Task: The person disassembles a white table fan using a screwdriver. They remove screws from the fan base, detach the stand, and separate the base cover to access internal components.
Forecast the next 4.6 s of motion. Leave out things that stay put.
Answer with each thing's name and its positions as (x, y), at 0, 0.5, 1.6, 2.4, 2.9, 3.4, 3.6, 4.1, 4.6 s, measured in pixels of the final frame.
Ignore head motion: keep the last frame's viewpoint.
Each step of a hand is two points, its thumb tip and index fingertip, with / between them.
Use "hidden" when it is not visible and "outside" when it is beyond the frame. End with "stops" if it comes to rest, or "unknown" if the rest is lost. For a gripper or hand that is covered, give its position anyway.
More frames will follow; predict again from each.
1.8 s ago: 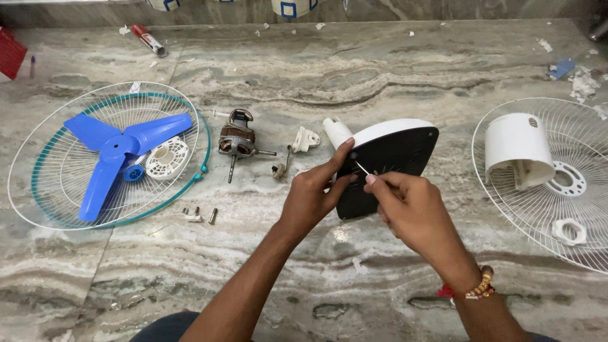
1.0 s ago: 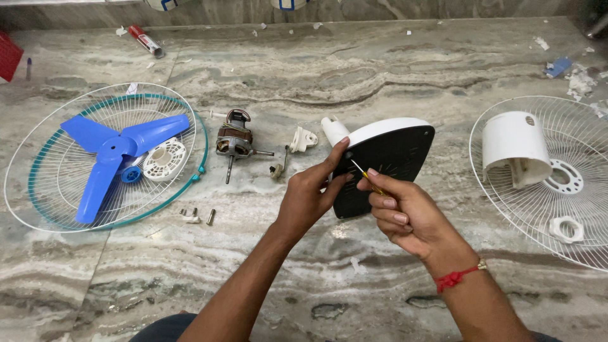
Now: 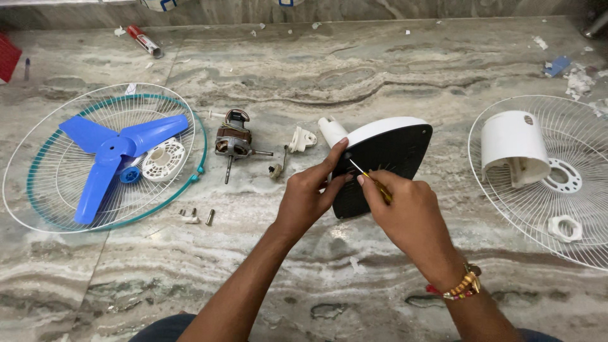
right hand: (364, 182)/(368, 180) (376, 173)/(364, 195) (360, 183)/(368, 180) (370, 173)/(358, 194) (376, 170)/(362, 190) (360, 183)/(367, 178) (359, 184)/(366, 178) (366, 178)/(360, 195) (372, 171)/(360, 192)

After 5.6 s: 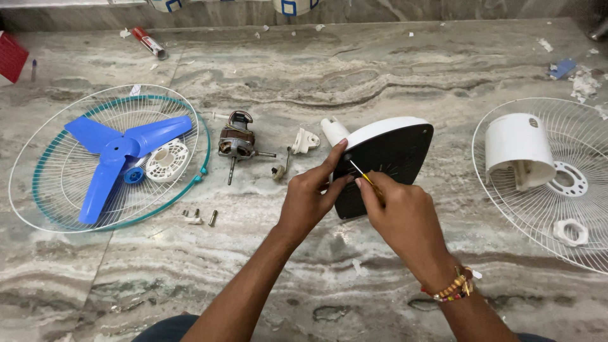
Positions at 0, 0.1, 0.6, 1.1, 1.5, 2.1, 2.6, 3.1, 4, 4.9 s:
right hand: (360, 183)/(367, 180) (362, 184)/(365, 184) (370, 175)/(361, 195) (361, 182)/(360, 187) (363, 184)/(370, 180) (363, 186)/(368, 182) (364, 178)/(357, 196) (373, 178)/(357, 194) (366, 184)/(366, 185) (371, 176)/(354, 194)

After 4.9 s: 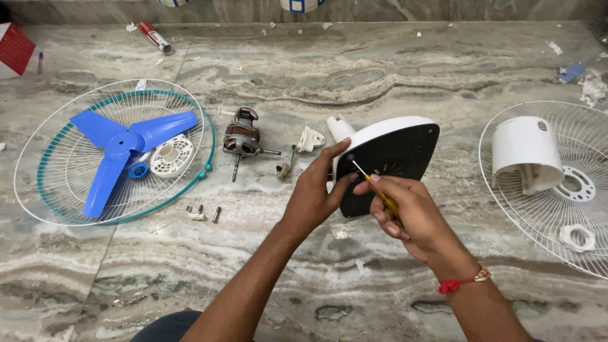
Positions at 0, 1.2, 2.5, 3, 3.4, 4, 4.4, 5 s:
yellow-handled screwdriver: (378, 190) (381, 193) (376, 190) (368, 188) (367, 195) (373, 188) stops
left hand: (355, 178)/(348, 139) (354, 177)/(350, 139) (339, 166)/(348, 141) stops
right hand: (377, 176)/(360, 193) (367, 188)/(371, 188) (373, 176)/(359, 195) (360, 190)/(369, 182) (356, 194)/(353, 208) (368, 178)/(361, 201) stops

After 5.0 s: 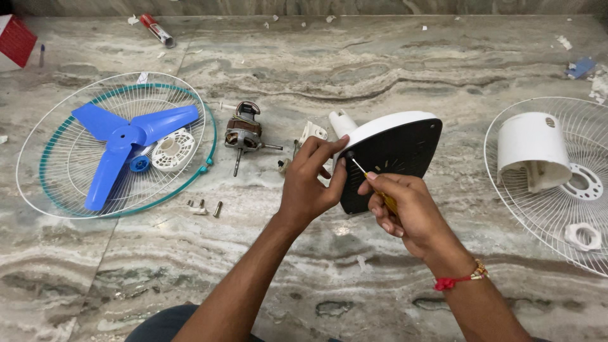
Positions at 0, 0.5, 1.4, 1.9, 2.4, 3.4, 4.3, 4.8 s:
right hand: (374, 173)/(364, 194) (364, 183)/(371, 178) (372, 173)/(368, 201) (376, 172)/(368, 198) (373, 171)/(363, 194) (370, 176)/(364, 199) (374, 171)/(365, 196) (372, 171)/(361, 193)

